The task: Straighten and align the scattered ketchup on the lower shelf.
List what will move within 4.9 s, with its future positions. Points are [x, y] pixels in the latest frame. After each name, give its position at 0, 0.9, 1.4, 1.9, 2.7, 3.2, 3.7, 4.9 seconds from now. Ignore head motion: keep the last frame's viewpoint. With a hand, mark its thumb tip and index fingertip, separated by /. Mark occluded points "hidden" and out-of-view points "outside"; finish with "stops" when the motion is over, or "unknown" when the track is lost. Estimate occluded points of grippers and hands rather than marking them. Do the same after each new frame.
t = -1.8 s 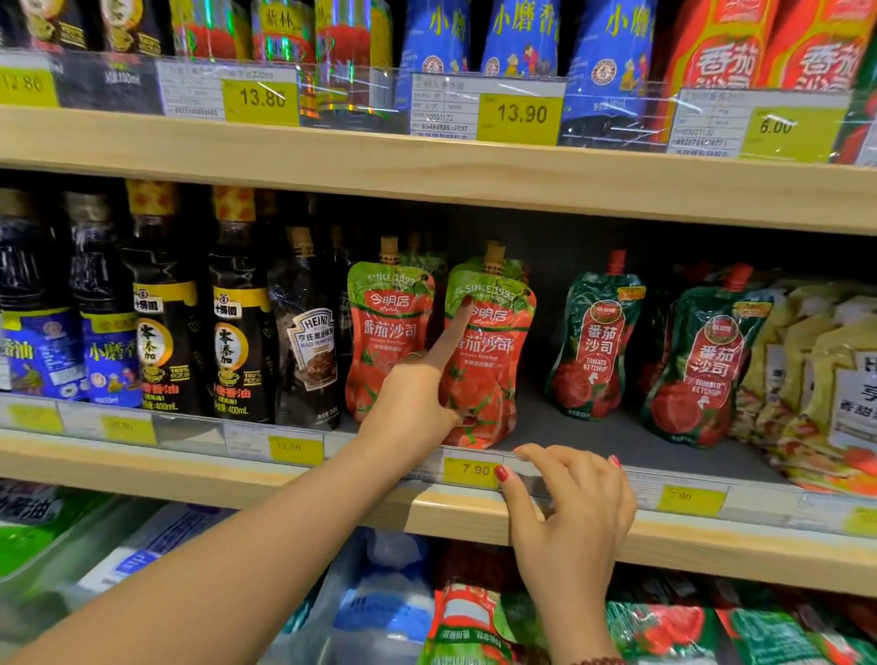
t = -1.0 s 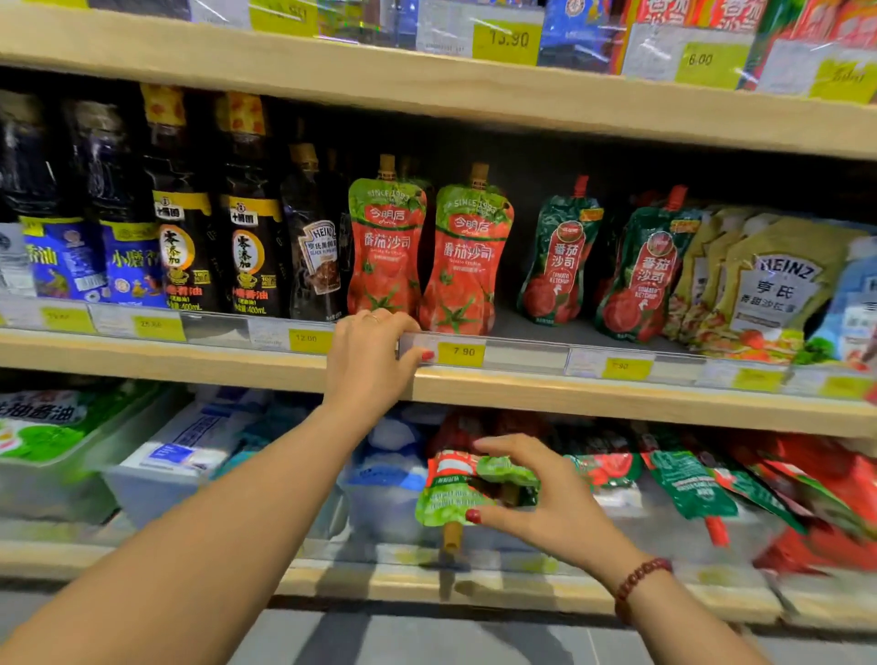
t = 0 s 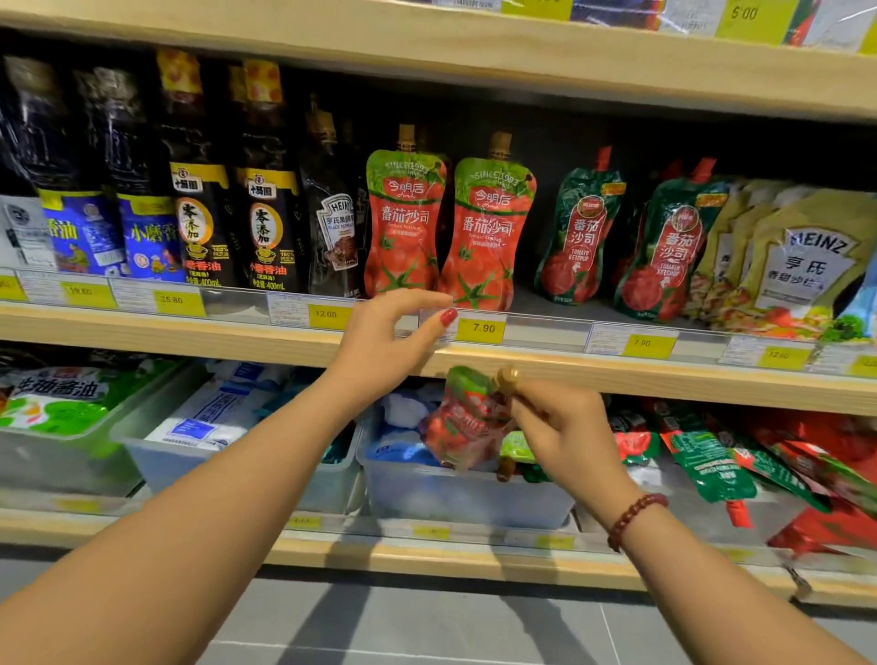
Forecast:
red ketchup pouch with light green top: [466, 422] [465, 237] [416, 226] [386, 245] [392, 237] stops
red ketchup pouch with light green top: [519, 450] [519, 450] [519, 450] [519, 450] [519, 450] [532, 432] [530, 427] [562, 289]
left hand: [448, 311]/[452, 298] [463, 290]/[456, 238] [404, 260]/[405, 210] [398, 281]/[374, 252] [388, 274]/[369, 258] [474, 311]/[471, 308] [482, 314]/[479, 310] [553, 353]/[547, 306]
right hand: [509, 399]/[495, 400] [560, 138]/[530, 163] [507, 317]/[516, 336] [508, 318]/[514, 336] [549, 366]/[547, 335] [530, 471]/[522, 432] [533, 459]/[511, 439] [583, 223]/[584, 227]

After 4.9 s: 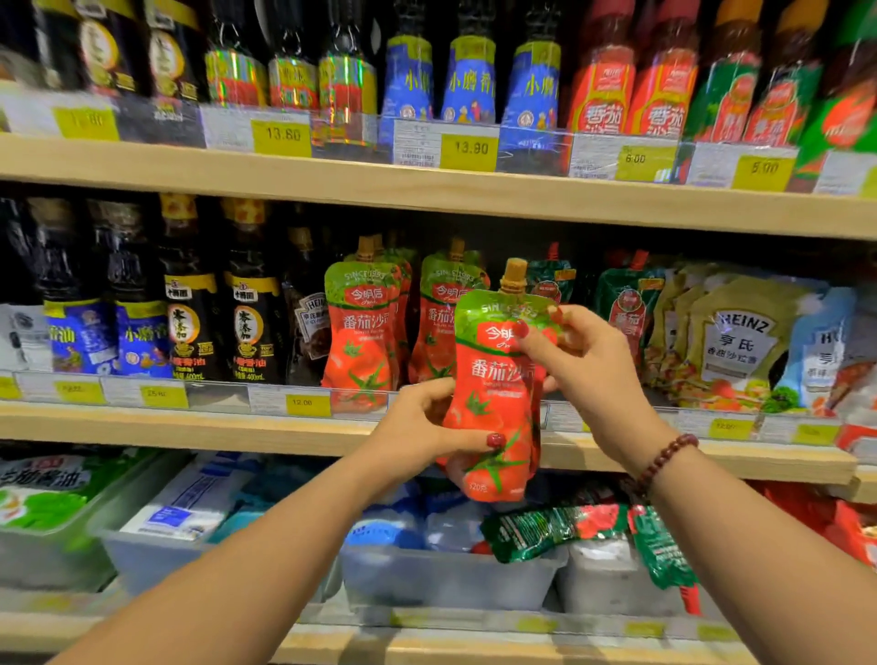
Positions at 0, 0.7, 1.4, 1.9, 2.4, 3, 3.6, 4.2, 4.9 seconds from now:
red ketchup pouch with light green top: [499, 391] [477, 282] [452, 326] [449, 325] [440, 327] stops
red ketchup pouch with light green top: [762, 533] [762, 533] [762, 533] [762, 533] [762, 533] [778, 516] [766, 516] [814, 516] [612, 386]
left hand: [500, 443]/[496, 397] [422, 405]/[414, 398] [420, 395]/[402, 394] [418, 397]/[403, 394] [420, 401]/[406, 393] [627, 426]/[616, 401] [622, 423]/[613, 407] [731, 553]/[720, 480] [614, 436]/[604, 383]
right hand: [515, 331]/[521, 329] [463, 309]/[470, 290] [431, 378]/[448, 348] [430, 376]/[448, 349] [508, 403]/[522, 382] [763, 534]/[781, 501] [813, 546]/[783, 517] [846, 448]/[856, 450] [675, 314]/[661, 358]

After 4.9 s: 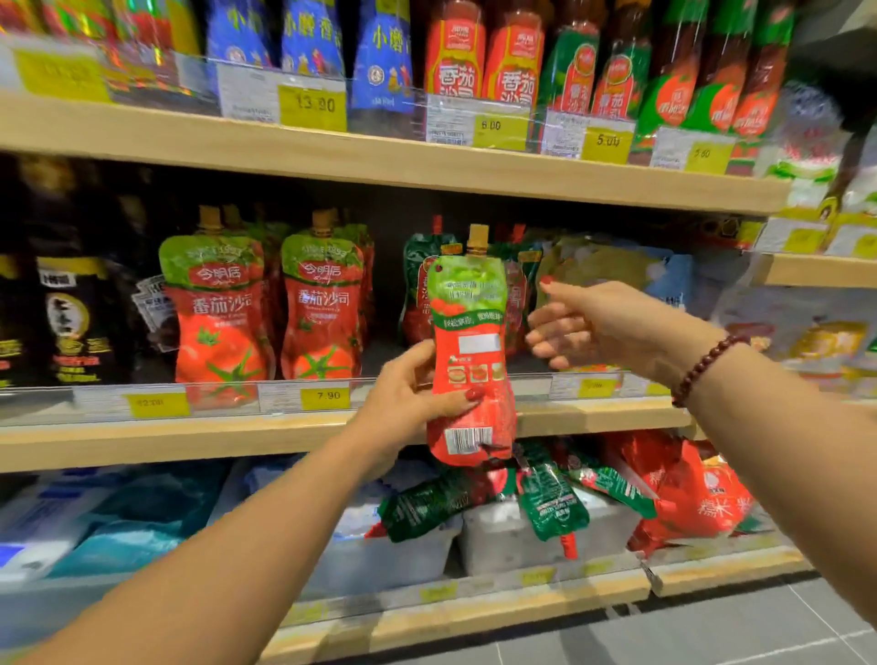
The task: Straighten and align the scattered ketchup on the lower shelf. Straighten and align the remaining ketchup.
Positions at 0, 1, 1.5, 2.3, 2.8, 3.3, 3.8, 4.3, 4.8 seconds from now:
red ketchup pouch with light green top: [470, 357] [387, 313] [316, 306] [291, 302] [309, 305] [308, 304] [317, 301] stops
left hand: [481, 405]/[473, 354] [444, 415]/[402, 336] [287, 392]/[283, 364] [266, 407]/[265, 392] [272, 408]/[267, 391] [277, 409]/[269, 390] [279, 409]/[267, 395] [279, 410]/[268, 395] [272, 409]/[263, 393]
right hand: [536, 282]/[528, 326] [376, 314]/[404, 294] [338, 306]/[333, 284] [309, 311]/[301, 278] [317, 315]/[319, 307] [299, 363]/[329, 327] [307, 356]/[328, 319] [311, 355]/[328, 311] [316, 360]/[336, 326]

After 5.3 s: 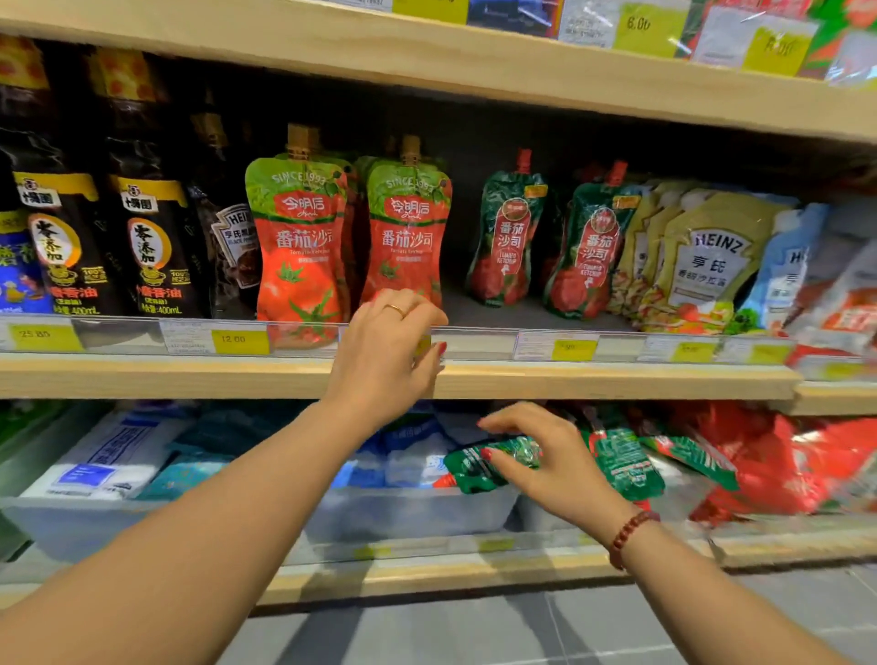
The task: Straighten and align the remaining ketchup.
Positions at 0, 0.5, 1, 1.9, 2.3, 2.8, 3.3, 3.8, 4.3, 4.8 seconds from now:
dark green ketchup pouch with red cap: [496, 461] [505, 459] [509, 460] [499, 430] [553, 416] [601, 295] [606, 228] [668, 229] [653, 250] [679, 245]
left hand: [435, 345]/[435, 323] [468, 348]/[465, 332] [469, 347]/[466, 331] [464, 348]/[466, 327] [475, 324]/[486, 319] [577, 352]/[573, 302] [571, 291]/[568, 237] [623, 281]/[605, 237] [615, 311]/[612, 265] [635, 257]/[612, 285]
right hand: [488, 452]/[479, 428] [498, 480]/[490, 439] [502, 483]/[491, 449] [533, 439]/[504, 417] [569, 404]/[555, 381] [612, 281]/[594, 269] [620, 322]/[624, 339] [603, 341]/[619, 345] [607, 336]/[618, 340] [606, 336]/[617, 337]

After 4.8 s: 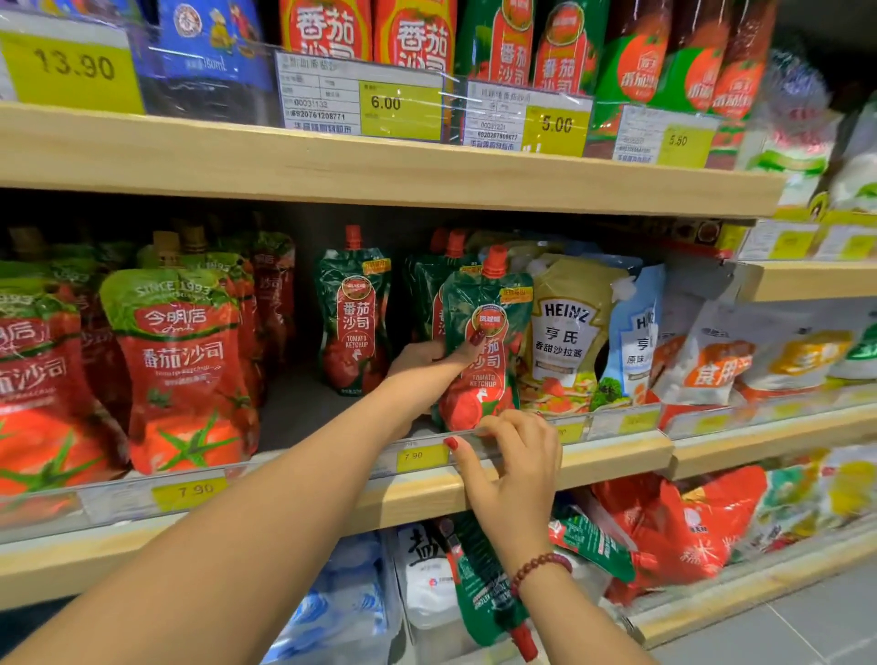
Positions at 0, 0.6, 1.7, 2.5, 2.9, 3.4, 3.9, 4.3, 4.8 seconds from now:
dark green ketchup pouch with red cap: [485, 583] [485, 583] [478, 562] [396, 452] [389, 426] [370, 333] [362, 359] [368, 358] [368, 340]
left hand: [481, 336]/[467, 365] [418, 383]/[413, 387] [416, 436]/[417, 432] [418, 474]/[413, 448] [407, 443]/[411, 415] [355, 463]/[331, 442] [350, 451]/[328, 454] [369, 424]/[321, 353] [377, 391]/[338, 344]
right hand: [455, 435]/[475, 429] [482, 457]/[484, 427] [482, 562]/[493, 531] [458, 342]/[450, 367] [395, 400]/[390, 386] [377, 316]/[369, 306] [370, 360]/[376, 365] [394, 441]/[412, 431] [394, 448]/[417, 442]

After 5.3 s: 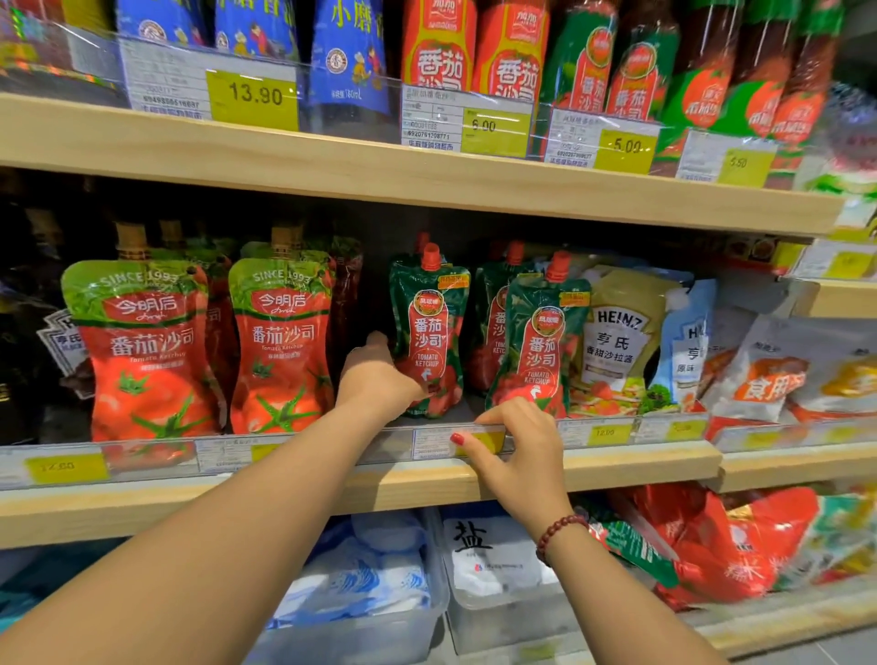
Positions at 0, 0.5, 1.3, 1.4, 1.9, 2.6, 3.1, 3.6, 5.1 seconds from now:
dark green ketchup pouch with red cap: [630, 548] [630, 548] [594, 526] [593, 527] [618, 544] [528, 440] [467, 392] [438, 321] [418, 354]
left hand: [426, 386]/[383, 342] [500, 427]/[493, 412] [481, 432]/[488, 431] [479, 432]/[486, 431] [510, 448]/[503, 406] [511, 476]/[510, 433] [469, 441]/[462, 395] [410, 453]/[397, 432] [178, 392]/[180, 363]
right hand: [455, 434]/[476, 430] [587, 512]/[603, 494] [605, 551]/[634, 525] [610, 551]/[631, 524] [638, 503]/[674, 527] [533, 386]/[543, 305] [476, 422]/[476, 406] [456, 346]/[463, 317] [287, 376]/[287, 367]

